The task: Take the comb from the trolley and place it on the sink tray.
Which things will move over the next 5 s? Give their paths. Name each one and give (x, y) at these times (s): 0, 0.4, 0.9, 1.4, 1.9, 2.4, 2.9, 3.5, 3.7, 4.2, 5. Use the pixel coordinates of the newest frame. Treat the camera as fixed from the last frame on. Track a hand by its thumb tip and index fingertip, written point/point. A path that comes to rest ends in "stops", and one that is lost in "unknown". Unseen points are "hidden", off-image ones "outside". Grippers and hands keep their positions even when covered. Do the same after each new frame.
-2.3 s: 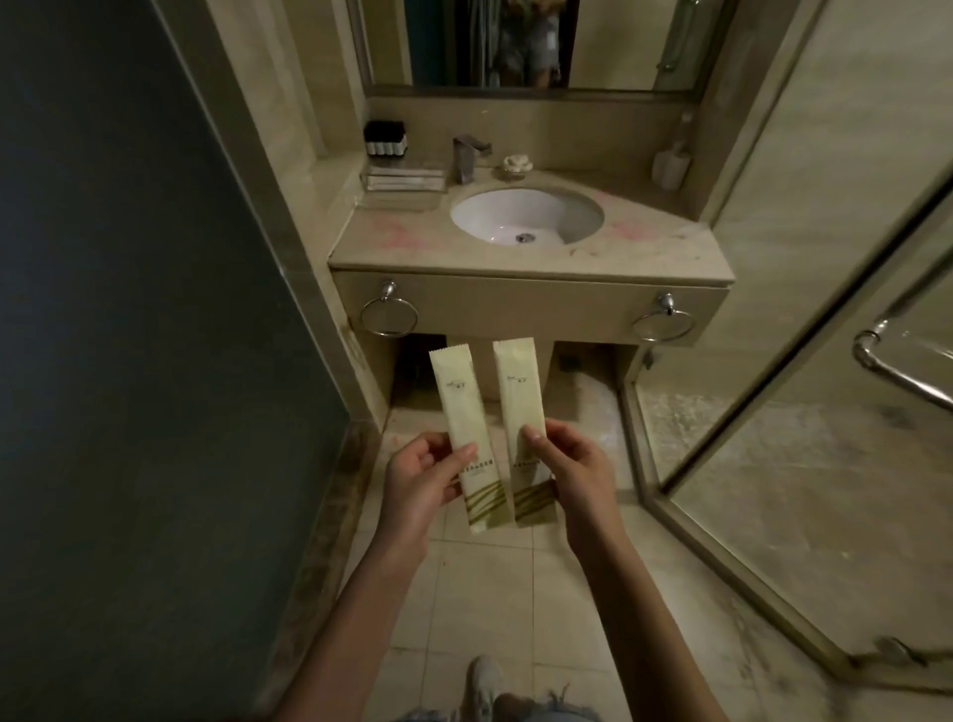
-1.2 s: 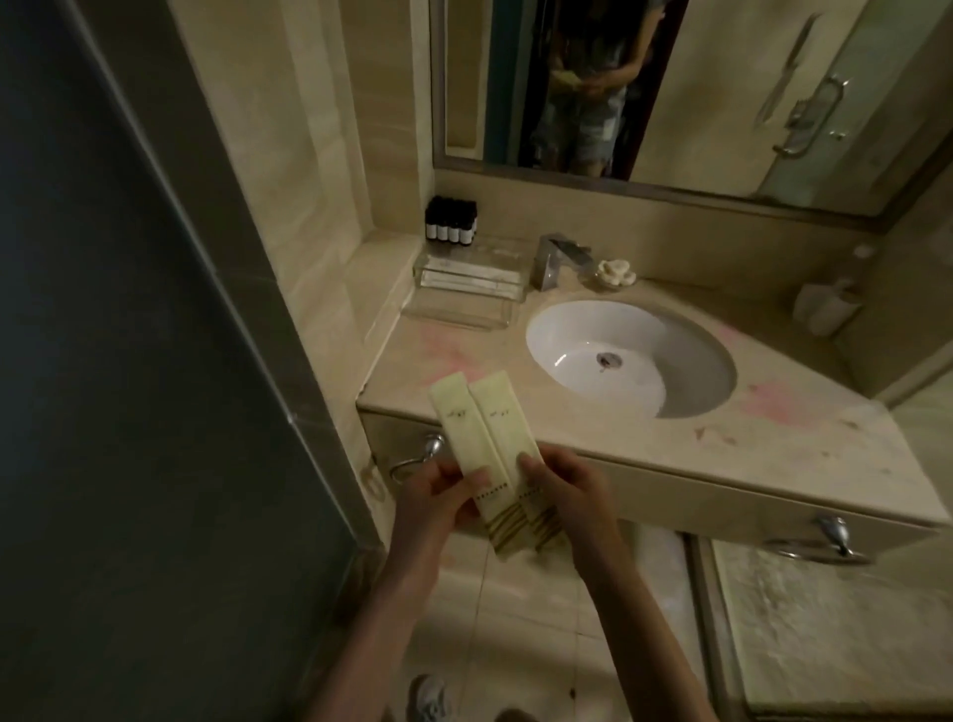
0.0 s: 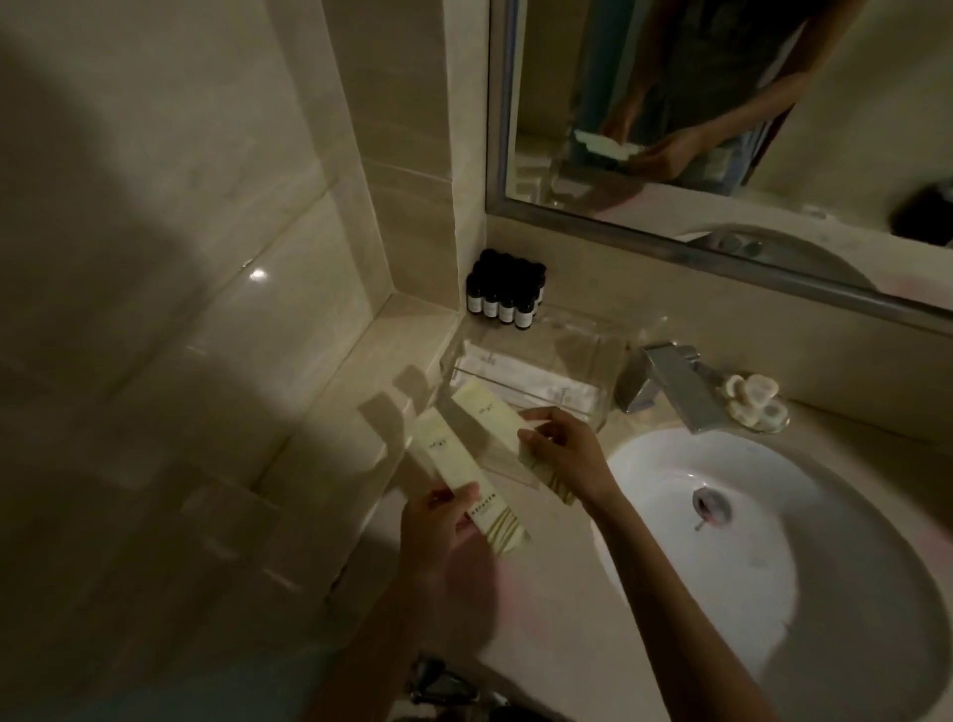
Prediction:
pale yellow comb packet: (511, 438) (482, 442) (474, 450) (476, 446) hidden hidden hidden hidden hidden hidden hidden
pale yellow comb packet: (468, 481) (428, 475) (438, 474) (441, 475) (461, 441) (475, 409) (486, 430) (487, 435) (488, 427) (491, 427) (485, 458)
left hand: (472, 494)/(465, 491) (440, 492)/(428, 479) (447, 493)/(439, 491) (449, 493)/(441, 491) (459, 454)/(465, 464) (483, 437)/(485, 437) (478, 468)/(473, 464) (484, 474)/(479, 456) (474, 470)/(468, 458) (475, 473)/(469, 462) (334, 598)/(325, 585)
right hand: (526, 433)/(520, 422) (490, 439)/(487, 432) (486, 445)/(480, 442) (492, 443)/(485, 437) (486, 421)/(480, 409) (493, 448)/(488, 415) (508, 450)/(497, 435) (506, 451)/(497, 435) (504, 452)/(495, 437) (511, 436)/(502, 425) (367, 561)/(354, 544)

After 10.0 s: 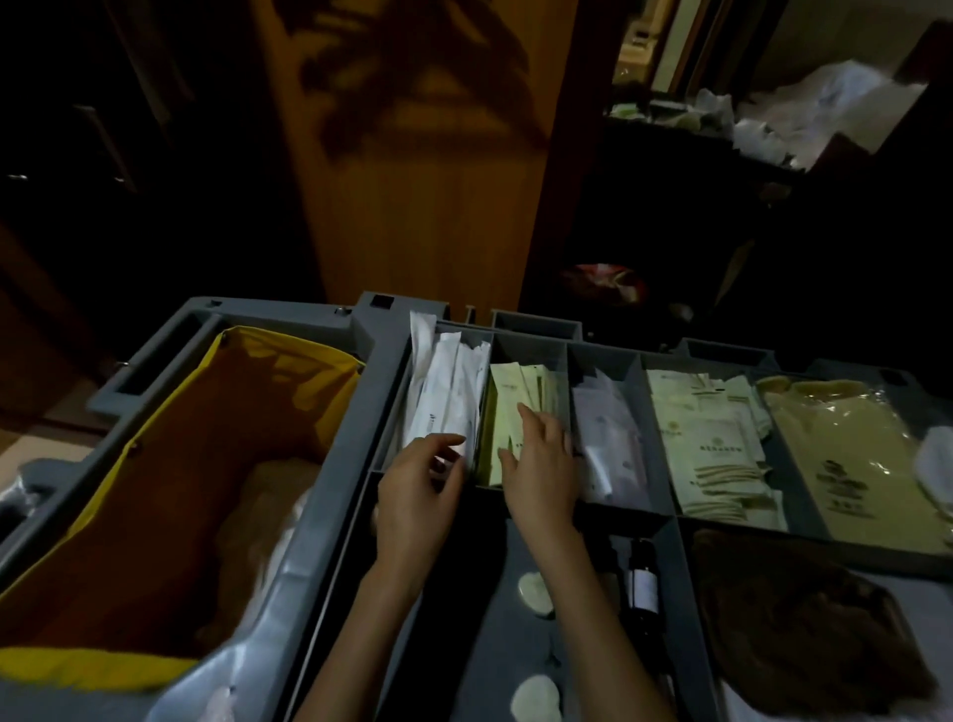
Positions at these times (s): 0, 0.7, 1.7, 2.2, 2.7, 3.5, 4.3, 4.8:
pale yellow comb packet: (511, 417) (510, 414) (436, 448) (437, 448) (434, 449) (464, 457) (639, 572) outside
pale yellow comb packet: hidden hidden hidden (500, 409) (474, 401) (505, 409) (688, 557) outside
pale yellow striped packet: hidden hidden hidden hidden hidden (498, 393) (531, 422) (531, 422)
left hand: (461, 459)/(464, 438) (467, 447)/(465, 420) (422, 433)/(440, 420) (423, 433)/(441, 419) (430, 442)/(430, 418) (458, 445)/(461, 423) (666, 540)/(676, 527) outside
right hand: (505, 442)/(522, 400) (527, 433)/(527, 416) (498, 426)/(510, 395) (490, 432)/(506, 404) (490, 424)/(496, 396) (518, 424)/(517, 414) (704, 571)/(700, 553) outside

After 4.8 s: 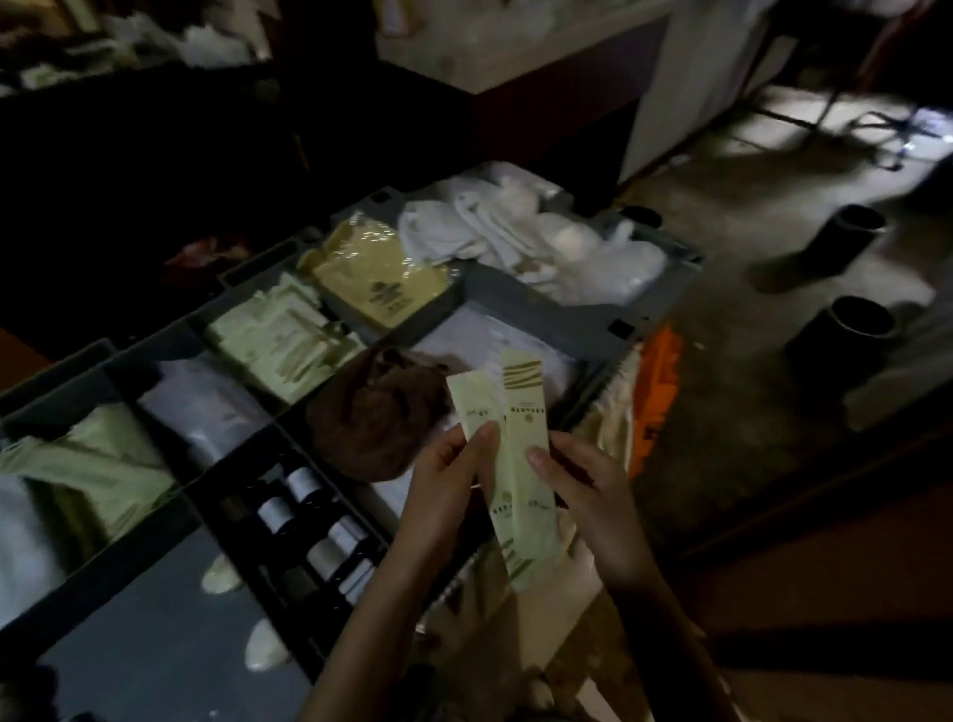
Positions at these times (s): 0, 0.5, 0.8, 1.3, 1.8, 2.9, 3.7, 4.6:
pale yellow comb packet: (490, 473) (725, 500) outside outside hidden hidden hidden hidden
pale yellow comb packet: (530, 454) (843, 584) outside outside hidden hidden hidden hidden
left hand: (489, 428)/(516, 432) (734, 485)/(714, 473) outside outside unknown
right hand: (533, 449)/(522, 436) (863, 597)/(856, 578) outside outside unknown

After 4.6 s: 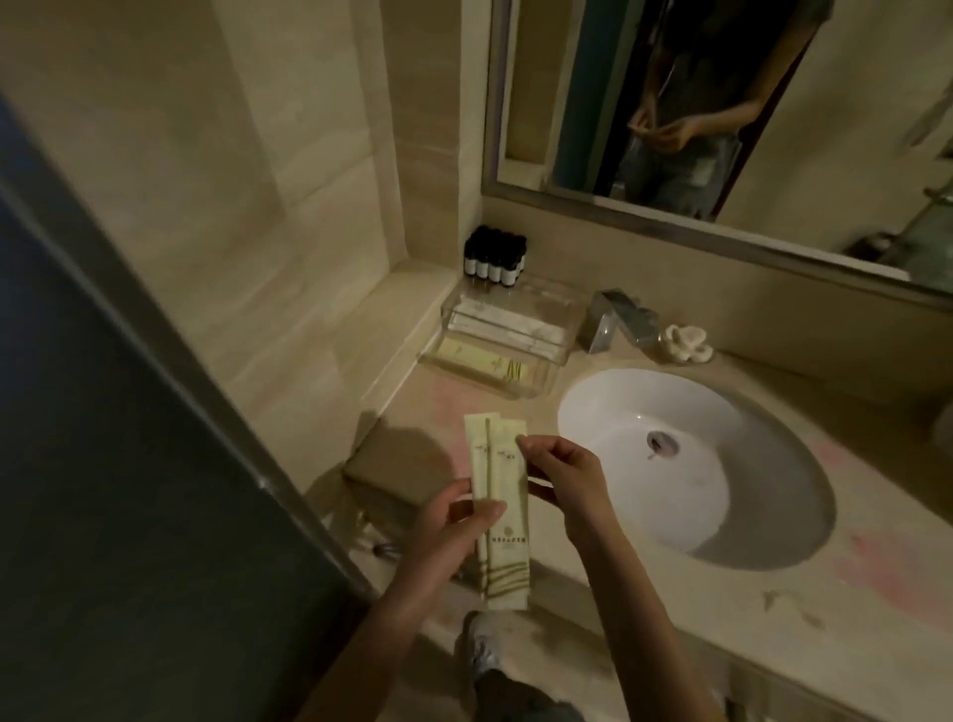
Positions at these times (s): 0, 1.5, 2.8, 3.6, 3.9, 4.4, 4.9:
pale yellow comb packet: (481, 503) (449, 366) (453, 372) (486, 344) (499, 332) (500, 341) (484, 350)
pale yellow comb packet: (508, 514) (474, 355) (474, 370) (469, 347) (483, 355) (480, 365) hidden
left hand: (502, 506)/(497, 488) (448, 366)/(448, 355) (449, 369)/(450, 367) (487, 352)/(492, 344) (482, 359)/(486, 346) (484, 366)/(488, 364) (478, 368)/(475, 373)
right hand: (521, 442)/(517, 451) (489, 356)/(483, 353) (493, 367)/(485, 366) (509, 358)/(496, 356) (528, 341)/(515, 335) (526, 357)/(512, 343) (503, 364)/(496, 359)

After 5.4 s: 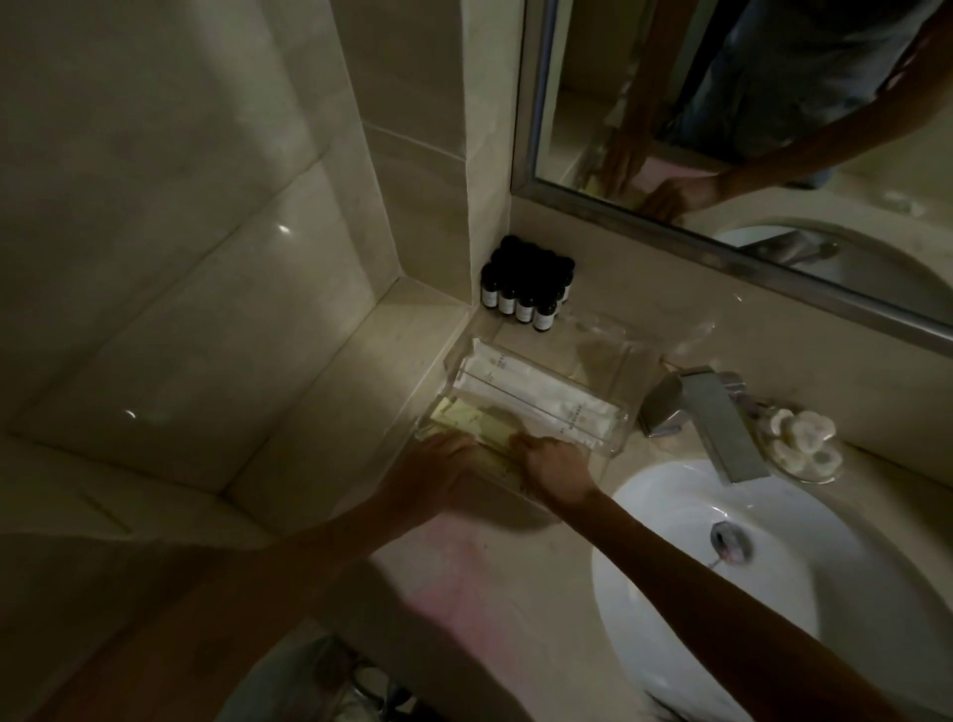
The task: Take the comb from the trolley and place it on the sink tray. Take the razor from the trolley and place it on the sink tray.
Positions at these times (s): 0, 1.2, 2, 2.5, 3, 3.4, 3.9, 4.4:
pale yellow comb packet: (491, 430) (485, 462) (485, 459) (486, 458) (485, 464) (485, 464) hidden hidden
left hand: (466, 465)/(474, 454) (471, 451)/(473, 449) (504, 482)/(513, 449) (499, 486)/(511, 442) (443, 526)/(439, 493) (351, 673)/(349, 608) outside unknown
right hand: (520, 459)/(513, 437) (559, 455)/(542, 445) (571, 461)/(552, 453) (587, 457)/(564, 449) (544, 486)/(520, 480) (437, 584)/(411, 586) outside unknown

